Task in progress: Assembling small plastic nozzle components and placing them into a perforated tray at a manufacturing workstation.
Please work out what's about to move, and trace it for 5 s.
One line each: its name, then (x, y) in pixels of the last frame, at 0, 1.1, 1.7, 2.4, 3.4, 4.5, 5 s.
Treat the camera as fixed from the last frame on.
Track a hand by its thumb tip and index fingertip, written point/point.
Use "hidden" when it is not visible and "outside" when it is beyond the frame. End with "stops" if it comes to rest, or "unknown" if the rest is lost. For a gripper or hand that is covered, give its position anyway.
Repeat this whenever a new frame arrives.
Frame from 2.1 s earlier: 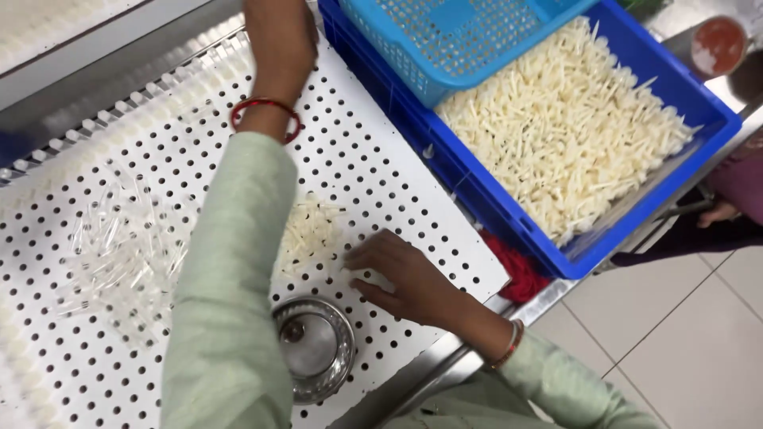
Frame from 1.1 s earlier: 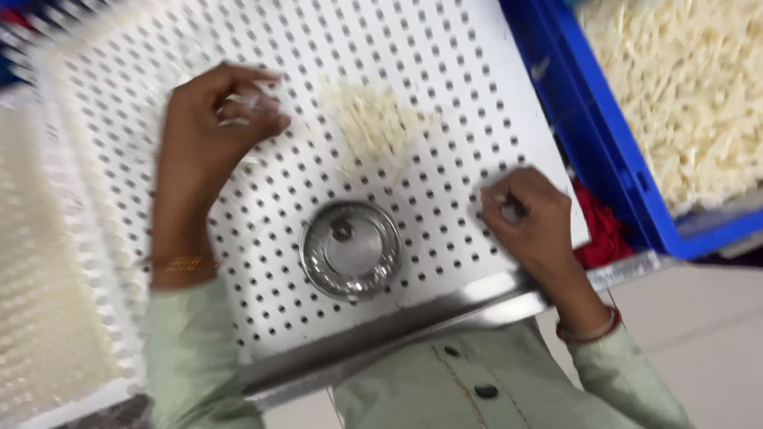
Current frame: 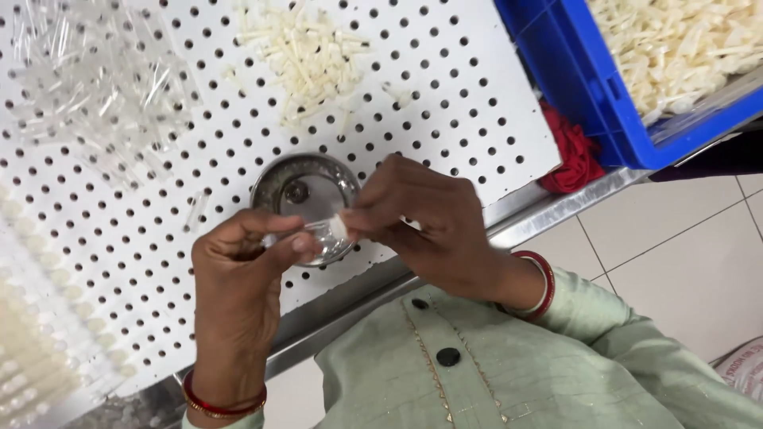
clear plastic tube: hidden hidden hidden (167, 150) (283, 266) (313, 282) (304, 292)
cream plastic nozzle: hidden hidden (416, 116) (401, 112) (336, 265) (337, 271) (338, 289)
left hand: (300, 240)/(292, 223) outside outside (210, 161)/(209, 134) (283, 276)/(274, 256) (323, 296)/(299, 294) (306, 300)/(295, 285)
right hand: (353, 227)/(348, 218) (405, 108)/(406, 93) (404, 123)/(426, 117) (390, 114)/(412, 114) (350, 266)/(353, 257) (349, 266)/(351, 262) (348, 285)/(357, 283)

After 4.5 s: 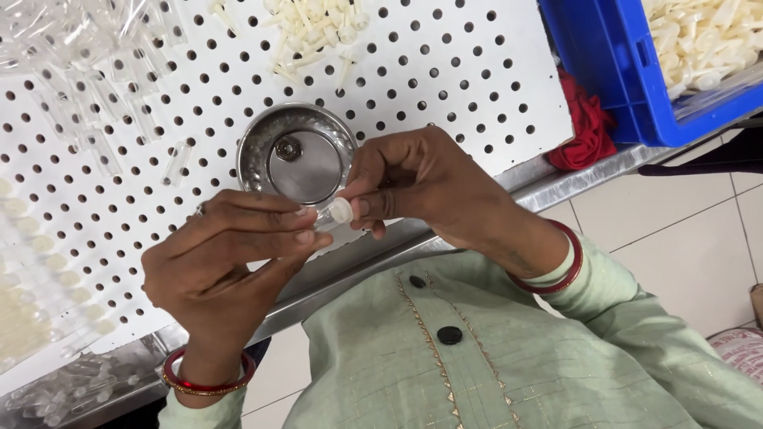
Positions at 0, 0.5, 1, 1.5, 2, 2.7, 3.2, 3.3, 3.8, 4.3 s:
clear plastic tube: (315, 222) (302, 232) (310, 221) (312, 221) (328, 226) (318, 232) (315, 237) (315, 233) outside hidden
cream plastic nozzle: (341, 211) (344, 230) (343, 204) (365, 214) (386, 228) (362, 211) (355, 219) (355, 213) hidden hidden
left hand: (325, 238)/(298, 233) (304, 242)/(292, 225) (321, 227)/(302, 221) (319, 226)/(307, 209) (314, 226)/(312, 213) (325, 237)/(303, 230) (333, 241)/(313, 230) (338, 232)/(321, 224) outside outside
right hand: (354, 207)/(357, 202) (354, 227)/(366, 225) (363, 203)/(365, 198) (365, 210)/(372, 206) (389, 228)/(400, 216) (384, 213)/(380, 208) (375, 221)/(384, 224) (380, 212)/(381, 213) (377, 5)/outside (377, 2)/outside

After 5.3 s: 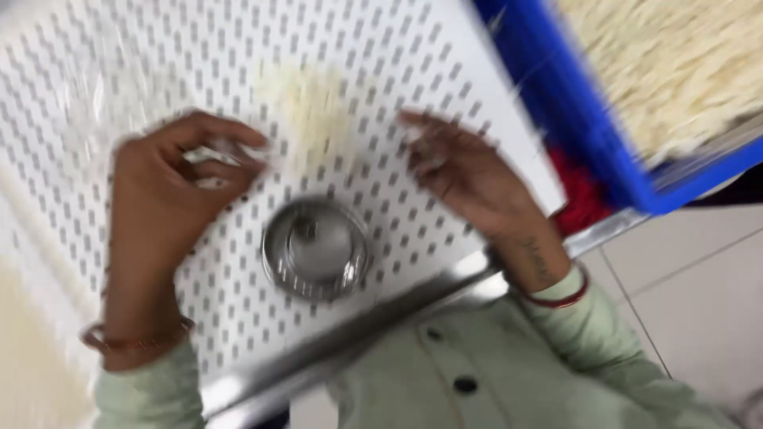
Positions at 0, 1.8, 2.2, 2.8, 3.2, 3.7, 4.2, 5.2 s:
clear plastic tube: hidden hidden hidden (239, 128) (312, 279) (312, 249) (330, 274) hidden
cream plastic nozzle: hidden (482, 155) (452, 177) (445, 177) (448, 174) (395, 231) (368, 267) hidden
right hand: (432, 142)/(404, 120) (493, 176)/(482, 153) (447, 181)/(453, 169) (448, 179)/(454, 169) (441, 174)/(455, 173) (408, 233)/(410, 223) (388, 258)/(382, 259) (416, 118)/(404, 102)

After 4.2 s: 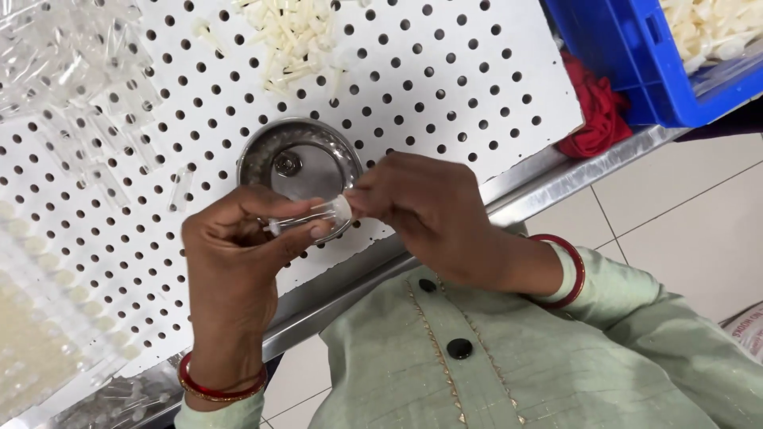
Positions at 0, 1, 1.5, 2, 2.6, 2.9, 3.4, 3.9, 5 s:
clear plastic tube: hidden hidden hidden (126, 19) (275, 192) (257, 196) (264, 223) outside (243, 247)
cream plastic nozzle: hidden (381, 12) (412, 68) (410, 56) (417, 42) (360, 147) (302, 212) outside (310, 242)
right hand: (365, 198)/(357, 199) (397, 28)/(382, 4) (398, 77)/(431, 70) (403, 65)/(425, 59) (404, 48)/(435, 54) (381, 139)/(387, 136) (336, 199)/(324, 199) (358, 129)/(333, 110) (330, 257)/(353, 245)

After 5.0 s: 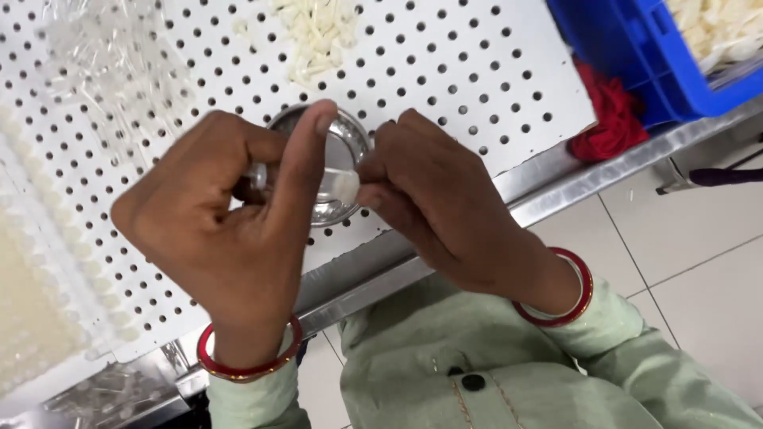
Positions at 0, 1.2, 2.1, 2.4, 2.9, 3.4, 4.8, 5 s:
clear plastic tube: (286, 180) (380, 60) hidden hidden hidden hidden hidden hidden
clear plastic tube: hidden hidden hidden (70, 35) (183, 144) (272, 166) hidden hidden
cream plastic nozzle: hidden hidden (425, 140) (422, 146) (430, 150) (445, 177) hidden hidden
left hand: (314, 101)/(290, 161) (450, 51)/(413, 46) unknown
right hand: (358, 203)/(378, 199) (460, 165)/(442, 152) (439, 147)/(440, 125) (427, 158)/(418, 128) (436, 147)/(445, 131) (456, 166)/(467, 159) outside outside

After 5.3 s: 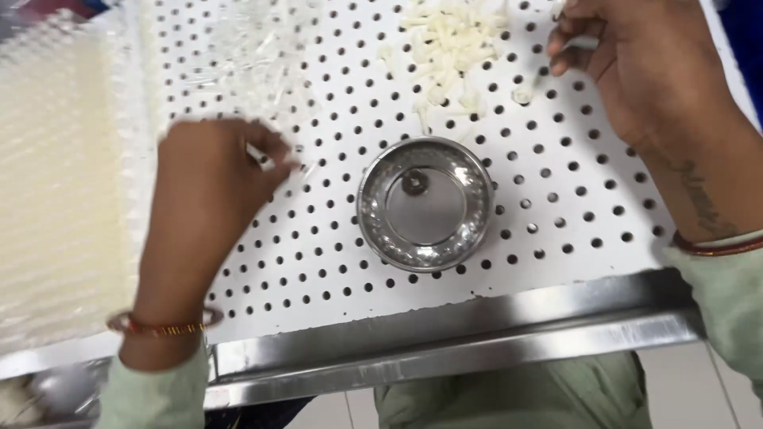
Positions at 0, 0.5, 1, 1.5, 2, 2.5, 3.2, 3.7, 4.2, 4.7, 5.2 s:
clear plastic tube: (298, 174) (354, 208) (403, 187) (435, 225) hidden hidden hidden hidden hidden hidden hidden
cream plastic nozzle: hidden (598, 215) (560, 231) (512, 237) hidden hidden hidden hidden hidden hidden hidden
clear plastic tube: hidden hidden hidden hidden hidden hidden (300, 133) (413, 223) (439, 206) (468, 210) (464, 17)
cream plastic nozzle: hidden hidden hidden hidden hidden hidden (547, 170) (550, 171) (512, 236) (531, 220) (504, 14)
left hand: (296, 161)/(284, 149) (363, 230)/(361, 179) (418, 206)/(419, 178) (470, 244)/(467, 211) unknown
right hand: (583, 13)/(579, 20) (587, 218)/(602, 218) (578, 244)/(587, 241) (538, 240)/(543, 238) (582, 144)/(563, 103) (588, 153)/(593, 147) (543, 175)/(551, 165) (541, 172)/(558, 171) (526, 243)/(541, 234) (540, 239)/(558, 232) (531, 88)/(528, 48)

